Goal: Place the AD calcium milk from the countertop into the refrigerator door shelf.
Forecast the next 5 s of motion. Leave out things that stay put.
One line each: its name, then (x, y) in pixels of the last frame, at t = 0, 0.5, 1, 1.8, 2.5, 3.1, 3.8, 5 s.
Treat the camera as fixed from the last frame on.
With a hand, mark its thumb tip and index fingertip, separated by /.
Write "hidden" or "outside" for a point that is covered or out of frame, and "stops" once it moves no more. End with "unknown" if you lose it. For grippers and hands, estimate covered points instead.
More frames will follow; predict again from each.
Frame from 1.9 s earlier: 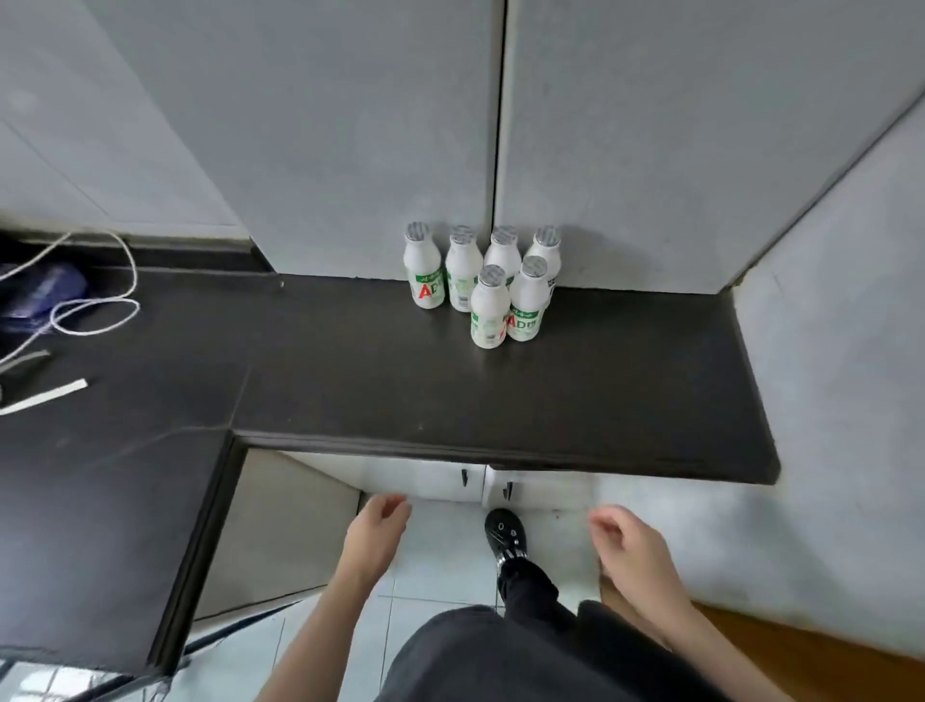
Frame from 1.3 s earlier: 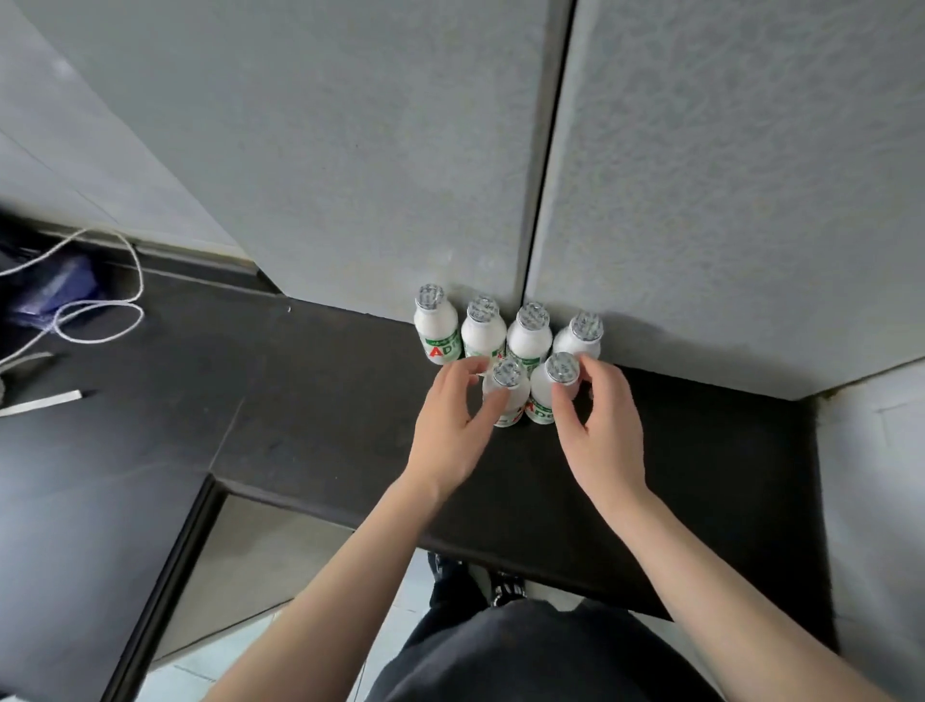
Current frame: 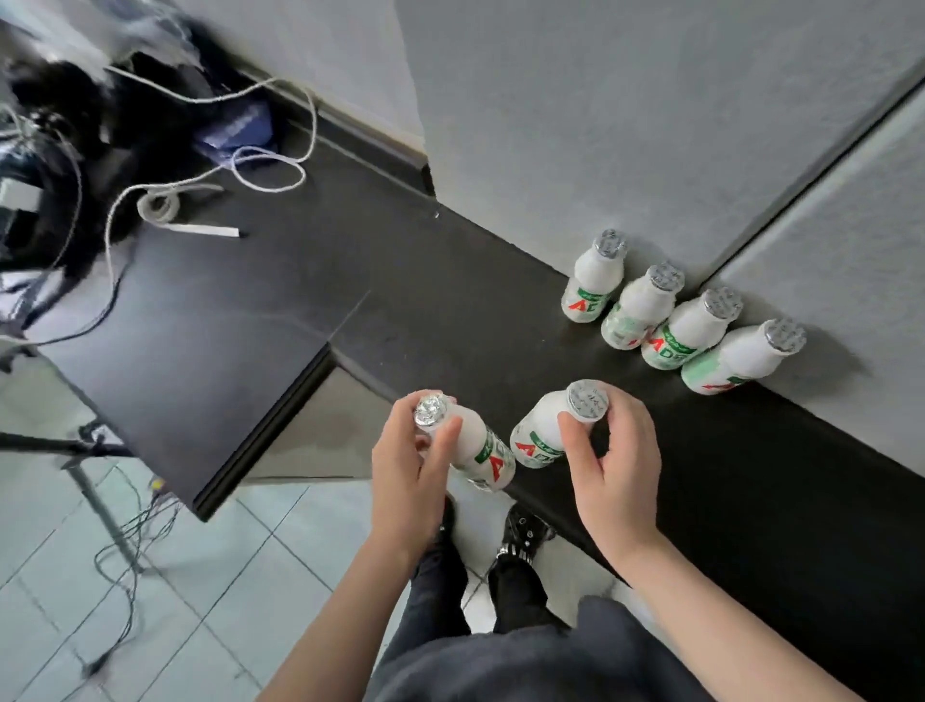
white AD calcium milk bottle: (468, 443) (175, 662) outside outside hidden hidden hidden hidden
white AD calcium milk bottle: (555, 426) (246, 572) outside outside hidden outside outside hidden
left hand: (453, 418)/(453, 404) (109, 674)/(114, 654) outside outside unknown
right hand: (566, 409)/(576, 388) (185, 599)/(225, 545) outside outside unknown

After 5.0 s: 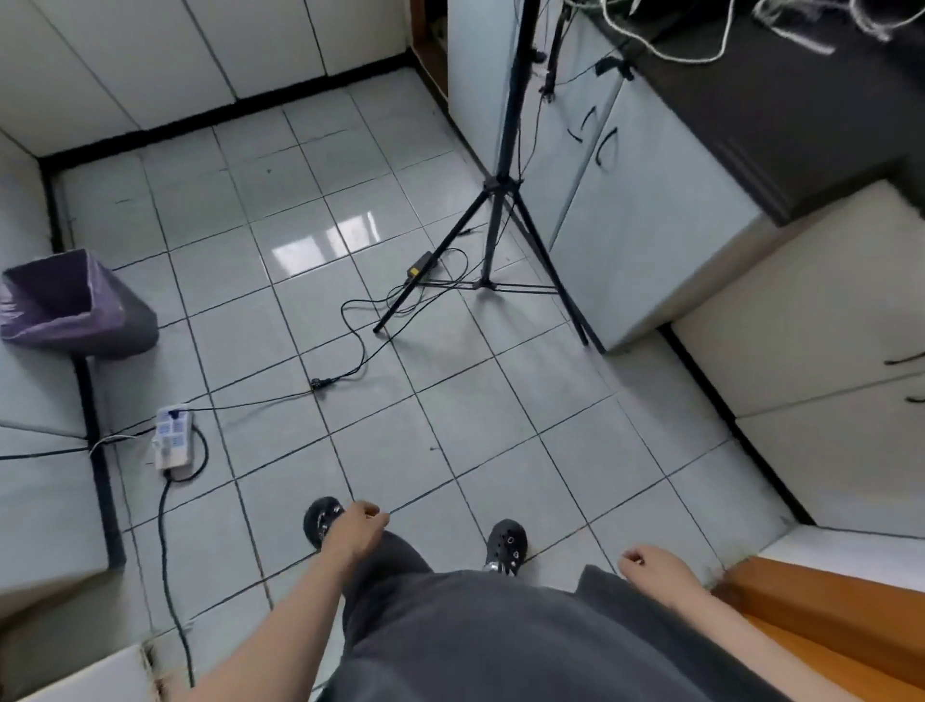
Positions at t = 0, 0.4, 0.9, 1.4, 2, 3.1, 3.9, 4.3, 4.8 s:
white AD calcium milk bottle: hidden outside outside outside outside outside (913, 277) (811, 361) (555, 595)
white AD calcium milk bottle: hidden hidden outside outside outside outside outside (875, 280) (615, 422)
left hand: (387, 516)/(384, 523) (582, 474)/(568, 474) (774, 345)/(753, 344) (916, 344)/(892, 349) outside outside outside (845, 327)/(850, 304) (561, 606)/(554, 608)
right hand: (623, 564)/(624, 577) (767, 558)/(767, 570) outside outside outside outside outside outside/(901, 247) (633, 401)/(634, 404)

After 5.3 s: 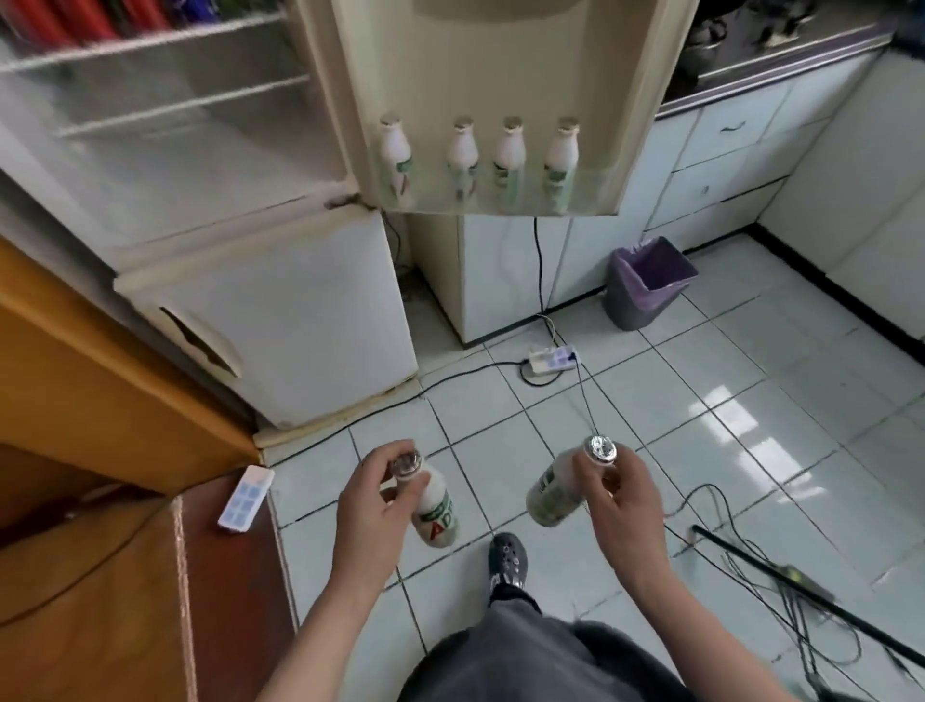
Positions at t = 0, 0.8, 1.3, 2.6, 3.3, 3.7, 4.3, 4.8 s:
white AD calcium milk bottle: (426, 501) (403, 149) (432, 81) (448, 122) hidden hidden hidden hidden
white AD calcium milk bottle: (568, 482) (499, 188) (546, 56) (536, 132) stops
left hand: (423, 475)/(422, 449) (400, 109)/(399, 76) (431, 45)/(429, 18) (448, 95)/(449, 79) (526, 319)/(528, 322) (481, 444)/(479, 443) outside outside
right hand: (579, 456)/(581, 459) (507, 154)/(506, 155) (560, 14)/(562, 30) (544, 111)/(555, 92) (603, 387)/(606, 382) (485, 634)/(491, 632) outside outside

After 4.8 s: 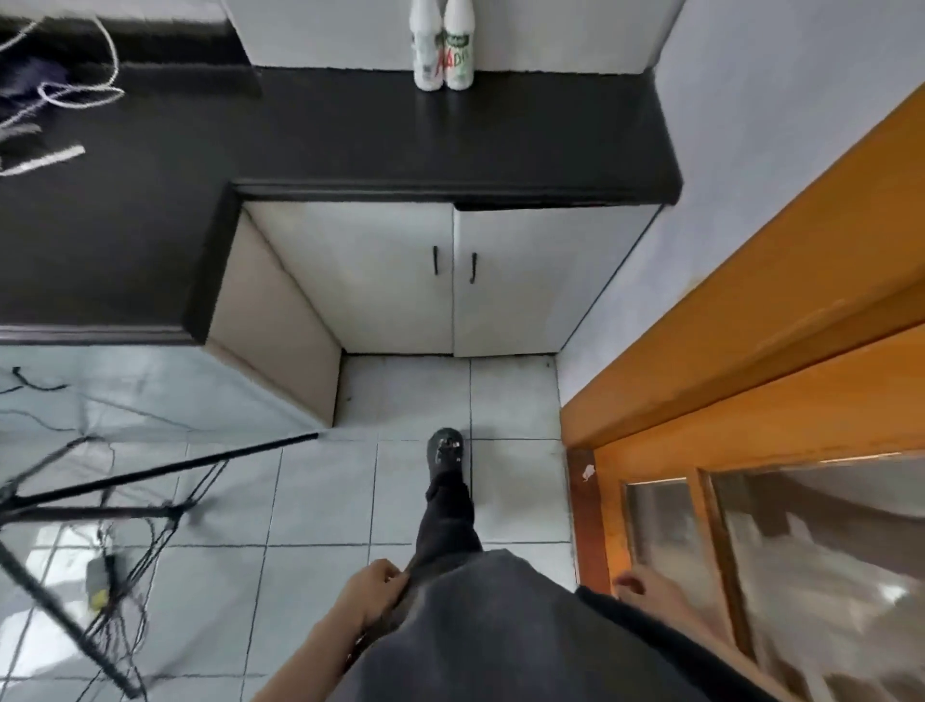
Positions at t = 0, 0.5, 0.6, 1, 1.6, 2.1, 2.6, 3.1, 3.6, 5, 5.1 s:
white AD calcium milk bottle: (426, 43) (426, 43) (426, 43) (426, 43) (432, 54) (406, 67) (335, 196) (263, 472) outside hidden hidden
white AD calcium milk bottle: (458, 43) (458, 43) (458, 43) (458, 43) (461, 52) (466, 54) (377, 138) (270, 361) outside hidden hidden
left hand: (405, 575)/(400, 588) (436, 273)/(433, 281) (448, 236)/(447, 244) (419, 34)/(412, 30) (428, 3)/outside (401, 13)/outside (293, 146)/(274, 118) (184, 486)/(140, 487) outside unknown
right hand: (610, 589)/(614, 595) (577, 347)/(571, 344) (565, 305)/(557, 301) (514, 65)/(508, 58) outside outside (357, 55)/(349, 57) (211, 328)/(188, 318) outside unknown

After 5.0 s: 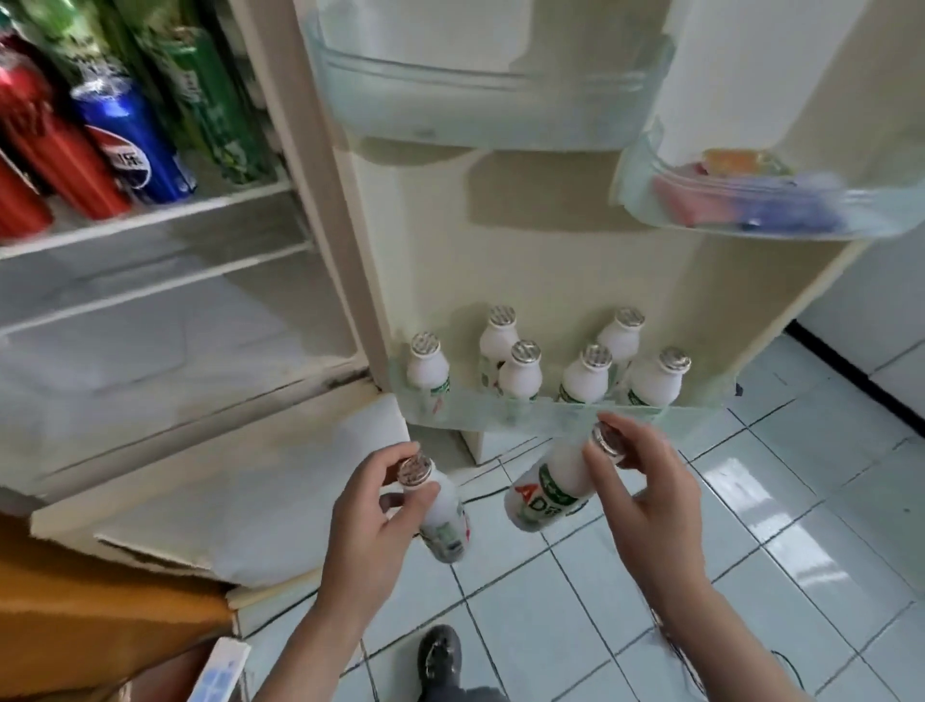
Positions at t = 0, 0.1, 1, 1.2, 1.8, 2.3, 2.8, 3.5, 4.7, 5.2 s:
white AD calcium milk bottle: (437, 511) (445, 441) (476, 369) (478, 369) (473, 367) (473, 367) hidden hidden (472, 364) (459, 335)
white AD calcium milk bottle: (558, 481) (560, 417) (560, 331) (554, 344) (547, 334) stops
left hand: (432, 482)/(425, 453) (446, 418)/(439, 381) (470, 357)/(488, 336) (471, 351)/(494, 330) (382, 258)/(377, 242) (384, 201)/(348, 161) stops
right hand: (584, 442)/(596, 420) (601, 396)/(616, 370) (560, 317)/(562, 293) (550, 332)/(547, 312) (537, 317)/(535, 299) (452, 342)/(444, 312) (419, 356)/(426, 330) (406, 354)/(433, 331) (473, 353)/(459, 328) (444, 315)/(462, 305)

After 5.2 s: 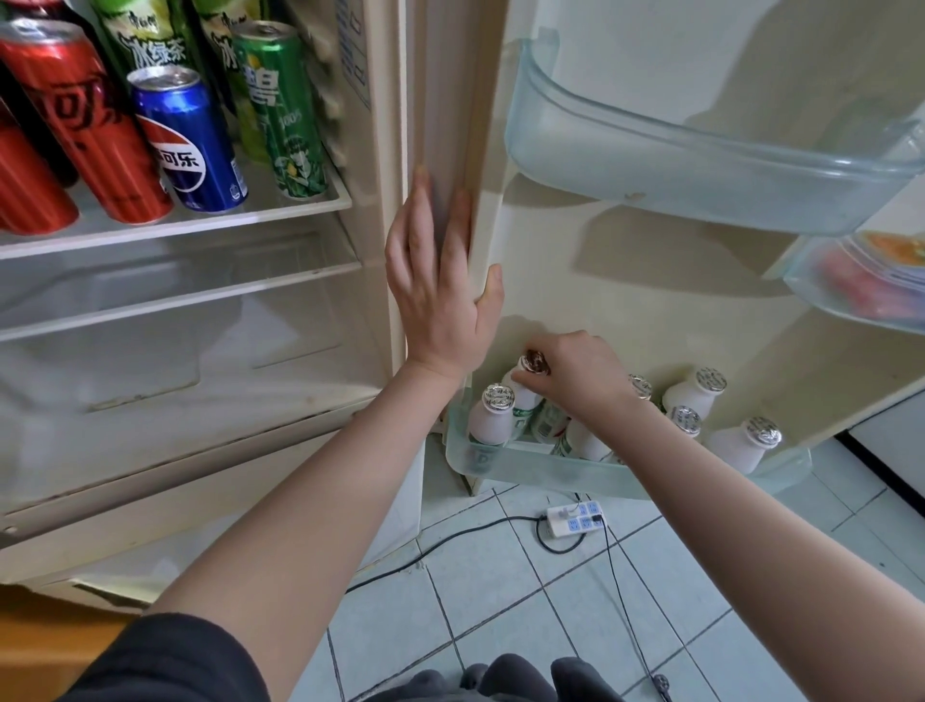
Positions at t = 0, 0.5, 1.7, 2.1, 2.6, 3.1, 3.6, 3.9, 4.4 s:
white AD calcium milk bottle: (585, 439) (585, 439) (589, 434) (578, 433) (540, 428) stops
white AD calcium milk bottle: (551, 420) (551, 420) (551, 420) (551, 420) (551, 420) (551, 420) (551, 420) (551, 420) (577, 403)
white AD calcium milk bottle: (525, 385) (510, 374) (500, 371) stops
right hand: (514, 364)/(531, 353) (493, 356)/(525, 362) (595, 393)/(599, 380) (575, 397)/(607, 423) (532, 390)/(570, 411) (526, 395)/(570, 427) (524, 396)/(571, 429) (583, 360)/(588, 380) (567, 367)/(562, 350)

